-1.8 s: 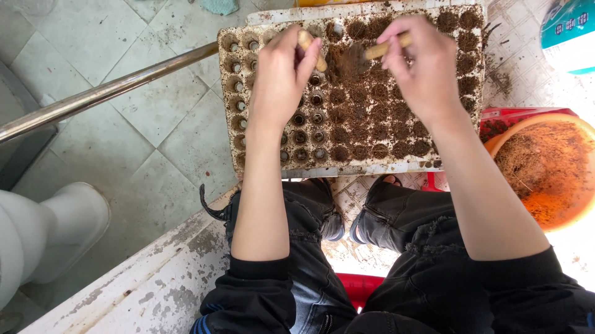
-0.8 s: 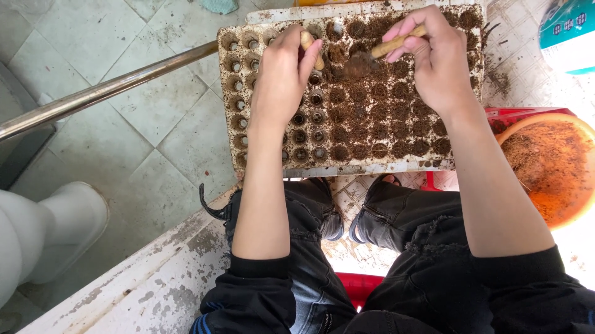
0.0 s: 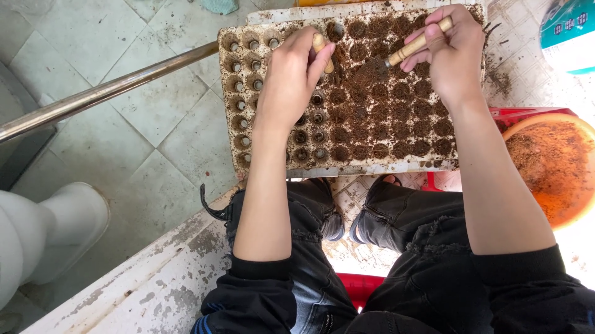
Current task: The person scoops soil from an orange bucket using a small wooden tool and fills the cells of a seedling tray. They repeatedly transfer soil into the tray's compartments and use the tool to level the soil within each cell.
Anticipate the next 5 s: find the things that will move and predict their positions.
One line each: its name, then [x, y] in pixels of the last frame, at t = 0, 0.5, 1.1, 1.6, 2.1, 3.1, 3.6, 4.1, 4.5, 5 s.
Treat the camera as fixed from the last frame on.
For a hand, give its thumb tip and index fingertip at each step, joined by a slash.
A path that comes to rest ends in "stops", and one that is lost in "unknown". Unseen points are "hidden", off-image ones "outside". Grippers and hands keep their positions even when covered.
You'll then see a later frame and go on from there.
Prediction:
small pointed trowel with wooden handle: [328, 64] [331, 64] [318, 39] [318, 38] [315, 39] [319, 62] [316, 57] [318, 52] [317, 48] [310, 38]
small spade with wooden handle: [402, 55] [395, 55] [385, 33] [381, 32] [371, 46] [373, 56] [368, 60] [383, 35] [369, 46] [374, 37]
left hand: [331, 46]/[318, 60] [336, 48]/[325, 57] [313, 28]/[309, 31] [313, 28]/[309, 28] [304, 25]/[305, 28] [319, 43]/[310, 54] [312, 35]/[305, 51] [314, 33]/[316, 47] [317, 42]/[314, 41] [304, 26]/[304, 32]
right hand: [432, 24]/[428, 27] [425, 28]/[421, 28] [415, 18]/[408, 20] [406, 23]/[402, 20] [390, 36]/[385, 36] [386, 43]/[383, 43] [382, 50]/[378, 49] [407, 24]/[404, 20] [381, 44]/[380, 37] [394, 29]/[392, 27]

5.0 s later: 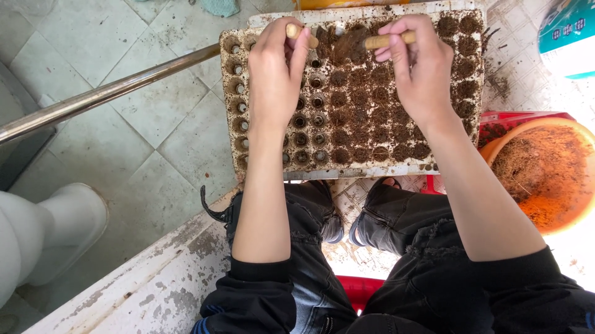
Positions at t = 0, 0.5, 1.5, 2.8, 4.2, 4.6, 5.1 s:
small pointed trowel with wooden handle: [312, 42] [318, 48] [312, 45] outside outside outside outside
small spade with wooden handle: [375, 42] [379, 50] [370, 53] outside outside outside outside
left hand: [306, 30]/[307, 36] [315, 37]/[312, 47] [306, 31]/[306, 37] outside outside outside outside
right hand: [395, 33]/[393, 32] [402, 35]/[393, 34] [382, 52]/[377, 46] outside outside outside outside

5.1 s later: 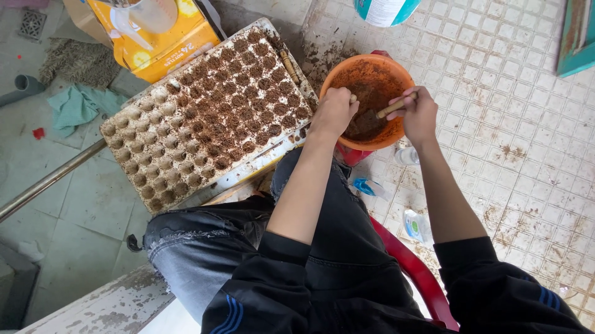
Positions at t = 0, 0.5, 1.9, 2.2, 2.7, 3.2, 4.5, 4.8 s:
small pointed trowel with wooden handle: [351, 109] [349, 110] [349, 114] [348, 114] [348, 117] [348, 116] [345, 119] [337, 120]
small spade with wooden handle: [384, 112] [381, 112] [376, 108] [372, 109] [374, 109] [372, 113] [395, 122] [386, 124]
left hand: [355, 101]/[346, 112] [355, 102]/[346, 112] [353, 111]/[347, 114] [353, 112]/[344, 117] [352, 115]/[346, 117] [353, 115]/[344, 116] [351, 112]/[340, 127] [342, 114]/[332, 128]
right hand: [410, 96]/[402, 95] [403, 99]/[393, 101] [389, 110]/[379, 96] [379, 108]/[372, 97] [394, 95]/[384, 93] [388, 95]/[382, 95] [434, 113]/[427, 111] [411, 113]/[404, 113]

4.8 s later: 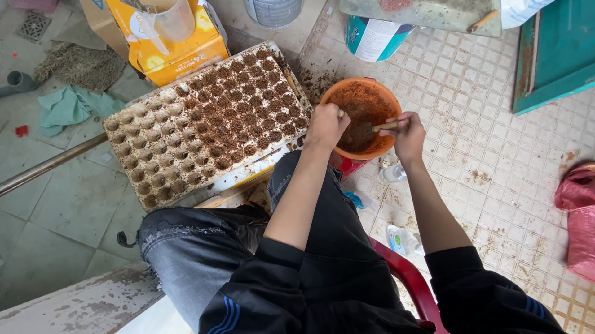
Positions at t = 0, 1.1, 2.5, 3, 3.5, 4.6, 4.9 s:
small pointed trowel with wooden handle: [340, 121] [349, 112] [227, 79] [102, 85] [122, 80] [122, 86] [123, 85]
small spade with wooden handle: [381, 127] [381, 120] [355, 87] [206, 69] [187, 75] [160, 74] [167, 78]
left hand: [344, 115]/[335, 127] [352, 105]/[345, 119] [203, 75]/[216, 79] [73, 78]/[94, 83] [106, 69]/[123, 79] [109, 76]/[120, 82] [114, 76]/[123, 80]
right hand: [403, 118]/[397, 117] [405, 111]/[399, 111] [389, 80]/[385, 82] [230, 52]/[225, 53] [197, 58]/[193, 58] [164, 64]/[160, 63] [167, 70]/[166, 70]

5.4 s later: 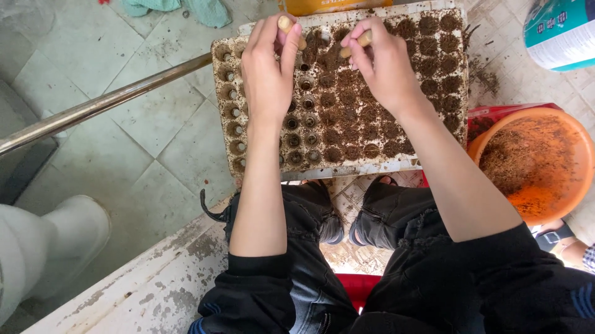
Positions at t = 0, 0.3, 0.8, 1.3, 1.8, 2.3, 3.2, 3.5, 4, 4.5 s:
small pointed trowel with wooden handle: [300, 42] [306, 47] [304, 47] [296, 37] [305, 46] [304, 45] [298, 47] [298, 45] [305, 43] [311, 49]
small spade with wooden handle: [347, 51] [350, 55] [350, 43] [351, 50] [345, 48] [356, 40] [368, 48] [362, 42] [352, 48] [350, 50]
left hand: [295, 27]/[296, 29] [305, 34]/[304, 28] [301, 34]/[303, 33] [289, 27]/[289, 23] [309, 39]/[303, 40] [303, 33]/[300, 44] [291, 29]/[293, 45] [293, 29]/[293, 42] [309, 38]/[305, 42] [313, 40]/[307, 39]
right hand: [352, 44]/[353, 41] [357, 39]/[357, 41] [357, 35]/[361, 31] [366, 34]/[364, 37] [352, 41]/[355, 38] [369, 28]/[367, 28] [388, 25]/[388, 25] [386, 20]/[383, 20] [361, 44]/[361, 38] [358, 49]/[358, 40]

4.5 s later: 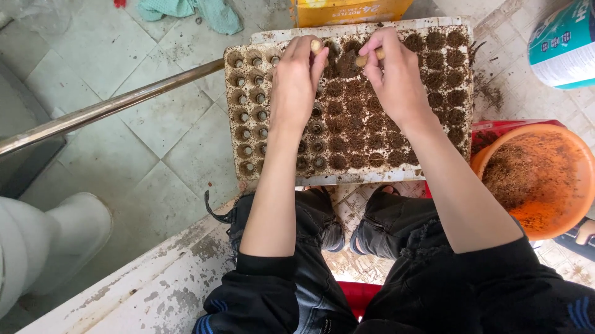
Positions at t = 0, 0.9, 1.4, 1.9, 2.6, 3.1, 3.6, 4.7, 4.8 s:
small pointed trowel with wooden handle: [324, 58] [316, 59] [319, 60] [417, 75] outside [579, 199] [562, 200] [568, 189] [557, 189]
small spade with wooden handle: [362, 60] [364, 57] [366, 59] [461, 137] [577, 232] outside outside outside outside
left hand: [326, 49]/[320, 49] [316, 45]/[313, 52] [320, 48]/[316, 53] [398, 63]/[401, 62] outside [576, 194]/[574, 201] [567, 197]/[556, 202] [579, 183]/[568, 190] [564, 184]/[554, 191]

